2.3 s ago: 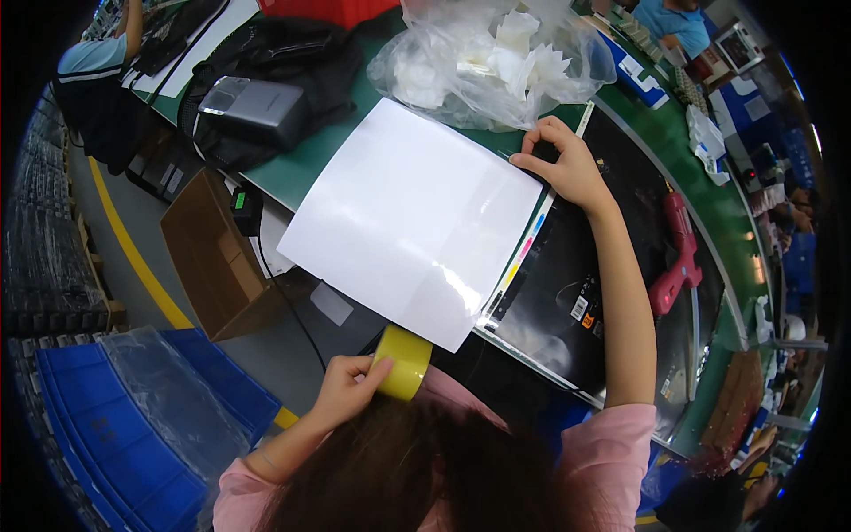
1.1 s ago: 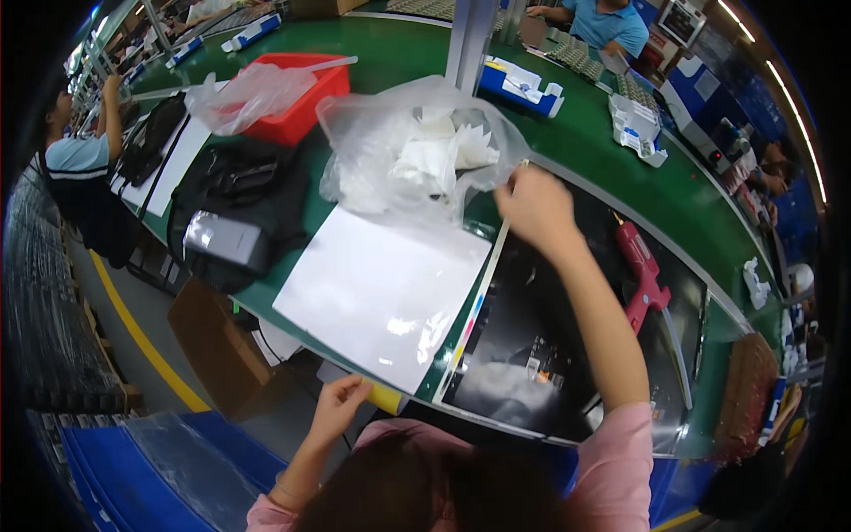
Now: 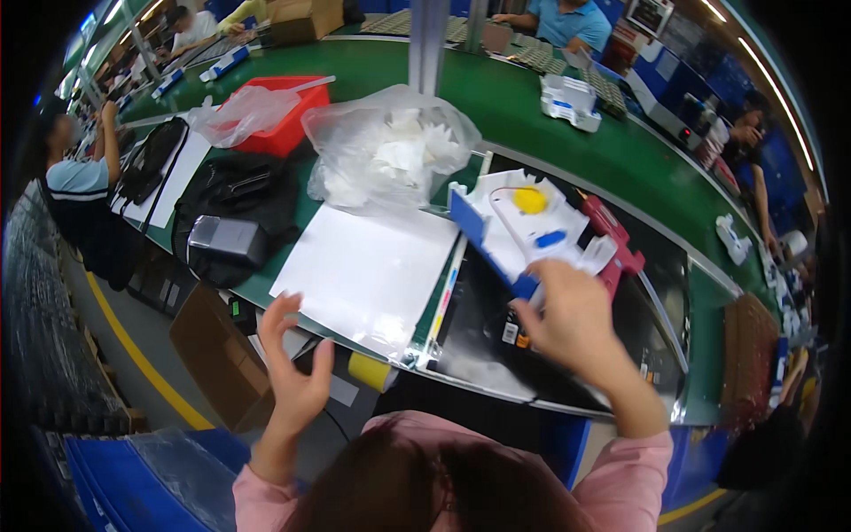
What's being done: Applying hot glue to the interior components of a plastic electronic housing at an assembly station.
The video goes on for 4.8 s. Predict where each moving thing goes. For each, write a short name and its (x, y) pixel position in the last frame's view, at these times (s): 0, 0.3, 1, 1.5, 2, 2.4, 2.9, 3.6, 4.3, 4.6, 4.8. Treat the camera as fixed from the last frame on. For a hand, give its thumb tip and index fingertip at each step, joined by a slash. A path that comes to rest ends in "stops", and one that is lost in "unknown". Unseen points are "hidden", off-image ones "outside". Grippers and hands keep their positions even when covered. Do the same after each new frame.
pink hot glue gun: (614, 242) (614, 242) (609, 240) (677, 246) (705, 364) (709, 366) (687, 367) (640, 390) (632, 397) stops
white and blue plastic housing: (529, 229) (565, 311) (513, 278) (537, 276) (591, 275) (564, 262) (559, 251) (543, 263) stops
left hand: (327, 344)/(290, 299) (442, 303)/(481, 262) (485, 206)/(460, 205) (541, 212)/(535, 208) (526, 267)/(575, 270) (522, 315)/(551, 302) (544, 320)/(569, 301) (549, 342)/(551, 335) (554, 335)/(547, 345) stops
right hand: (525, 300)/(536, 269) (502, 357)/(529, 328) (595, 257)/(616, 273) (666, 268)/(660, 263) (695, 399)/(694, 357) (690, 411)/(690, 366) (658, 421)/(661, 392) (623, 444)/(630, 407) (617, 454)/(627, 411) stops

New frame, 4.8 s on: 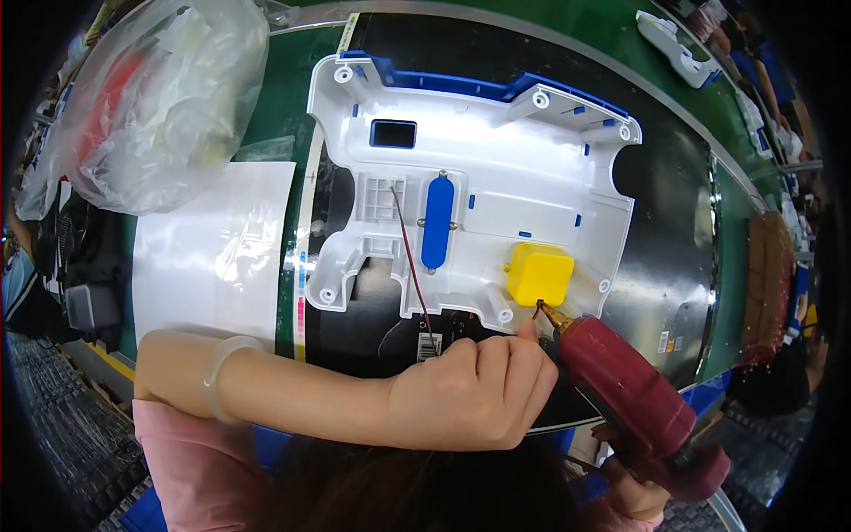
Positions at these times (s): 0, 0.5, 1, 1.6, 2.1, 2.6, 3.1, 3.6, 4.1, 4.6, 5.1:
pink hot glue gun: (638, 403) (641, 404) (640, 411) (634, 411) (631, 415) (630, 410) (634, 404) (665, 392) (769, 103) hidden hidden
white and blue plastic housing: (471, 194) (471, 194) (471, 194) (471, 194) (471, 194) (471, 194) (471, 194) (471, 194) (471, 194) (560, 244) (637, 437)
left hand: (516, 331)/(493, 358) (508, 334)/(502, 345) (508, 336)/(528, 320) (503, 333)/(519, 312) (479, 324)/(496, 307) (468, 320)/(485, 302) (476, 329)/(491, 315) (497, 316)/(526, 293) (739, 377)/(682, 334) unknown
right hand: (608, 473)/(626, 413) (608, 473)/(628, 415) (606, 475)/(623, 423) (604, 479)/(620, 434) (604, 485)/(616, 435) (601, 480)/(618, 429) (601, 474)/(624, 414) (634, 472)/(641, 408) unknown

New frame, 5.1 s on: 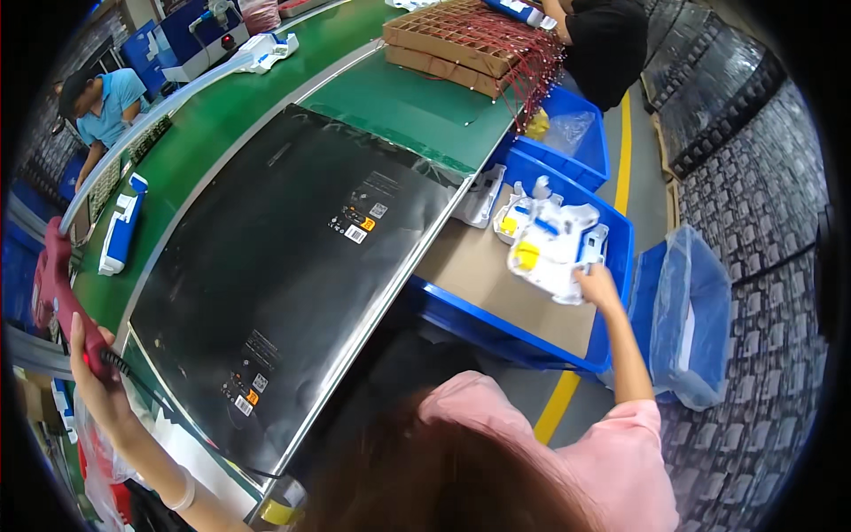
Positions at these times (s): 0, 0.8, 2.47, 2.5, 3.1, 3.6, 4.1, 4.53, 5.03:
pink hot glue gun: (64, 299) (82, 275) (396, 156) (397, 161) (388, 207) (379, 245) (430, 282) (424, 279) (435, 276)
white and blue plastic housing: (556, 249) (563, 267) stops
white and blue plastic housing: (122, 226) (122, 226) (231, 249) (233, 249) (221, 295) (226, 310) (232, 319) stops
left hand: (69, 320)/(81, 313) (112, 301)/(129, 303) (199, 274)/(202, 244) (192, 289)/(197, 256) (258, 345)/(253, 334) (288, 345)/(260, 325) (296, 352)/(295, 338) (302, 343)/(301, 349) unknown
right hand: (575, 269)/(580, 278) (453, 260)/(470, 278) (426, 206)/(382, 185) (431, 217)/(386, 191) (424, 292)/(384, 256) (422, 314)/(380, 288) (470, 343)/(434, 308) (457, 340)/(431, 280) (473, 331)/(444, 287)

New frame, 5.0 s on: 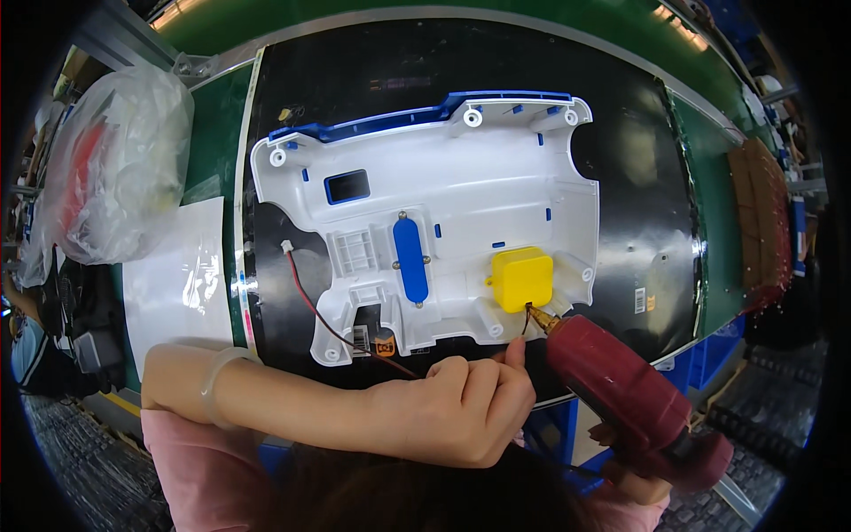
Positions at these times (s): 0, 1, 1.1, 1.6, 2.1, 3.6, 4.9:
pink hot glue gun: (633, 399) (632, 403) (632, 404) (634, 402) (629, 403) outside outside
white and blue plastic housing: (429, 222) (429, 222) (429, 222) (429, 222) (429, 222) (470, 259) (586, 368)
right hand: (613, 476)/(625, 409) (608, 483)/(623, 417) (607, 484)/(621, 416) (602, 470)/(614, 410) (599, 488)/(610, 423) (598, 16)/outside (576, 403)/(576, 406)

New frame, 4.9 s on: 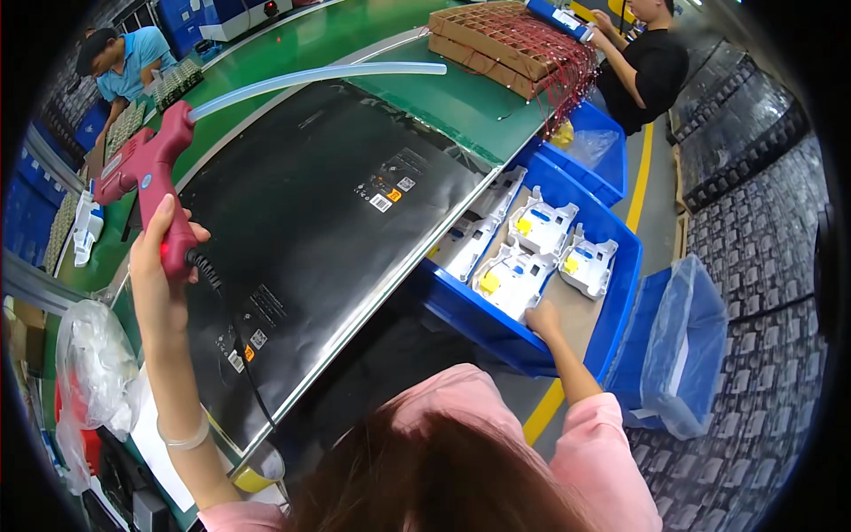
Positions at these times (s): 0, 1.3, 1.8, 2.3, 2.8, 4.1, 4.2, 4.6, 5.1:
white glossy sheet: (157, 446) (157, 446) (177, 439) (181, 443) (187, 432) (158, 467) (141, 461) (207, 440) (239, 436)
yellow tape roll: (258, 472) (258, 472) (258, 472) (258, 472) (258, 472) outside (131, 495) (75, 373) (129, 369)
pink hot glue gun: (153, 173) (221, 214) (222, 222) stops
white and blue plastic housing: (513, 282) (465, 321) hidden hidden hidden hidden hidden hidden hidden
left hand: (164, 191)/(185, 208) (268, 262)/(246, 281) (217, 419)/(174, 386) (239, 439)/(188, 411) (226, 493)/(205, 467) (173, 497)/(162, 489) (129, 496)/(125, 491) (129, 430)/(139, 434) (196, 422)/(176, 411)
right hand: (531, 311)/(536, 313) (326, 216)/(342, 221) (255, 204)/(279, 218) (265, 186)/(290, 201) (241, 349)/(255, 358) outside/(197, 526) (135, 530)/(108, 494) unknown

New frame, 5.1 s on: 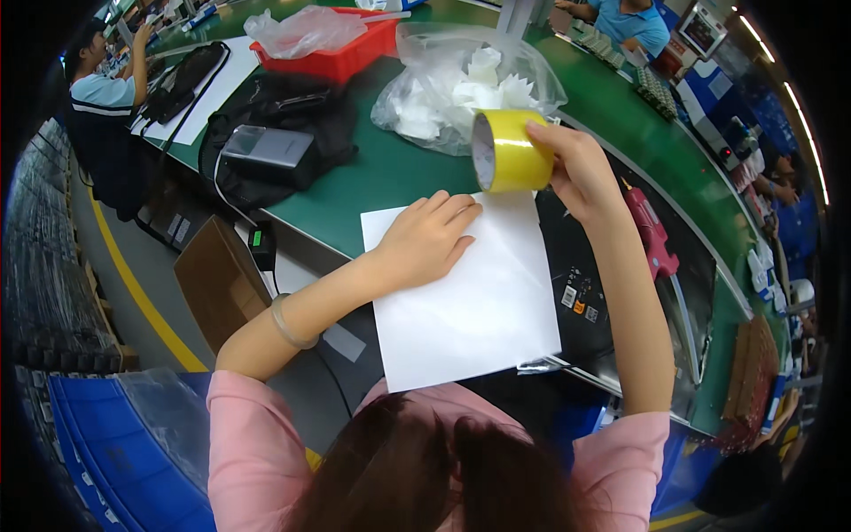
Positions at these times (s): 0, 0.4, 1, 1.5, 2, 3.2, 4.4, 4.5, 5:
white glossy sheet: (463, 293) (450, 285) (433, 286) (433, 287) (437, 286) (442, 279) (443, 269) stops
yellow tape roll: (512, 150) (501, 154) (489, 164) (497, 140) (494, 160) (478, 138) (478, 156) (482, 164) (487, 176)
left hand: (466, 240)/(477, 215) (446, 239)/(463, 218) (446, 241)/(454, 206) (446, 243)/(454, 209) (451, 244)/(452, 210) (463, 251)/(480, 200) (452, 240)/(458, 214) (453, 244)/(454, 216) (448, 254)/(433, 207)
right hand: (530, 125)/(520, 137) (525, 121)/(507, 133) (495, 148)/(489, 153) (497, 93)/(490, 114) (495, 133)/(497, 142) (473, 104)/(476, 84) (466, 159)/(501, 111) (468, 171)/(504, 122) (487, 195)/(523, 130)

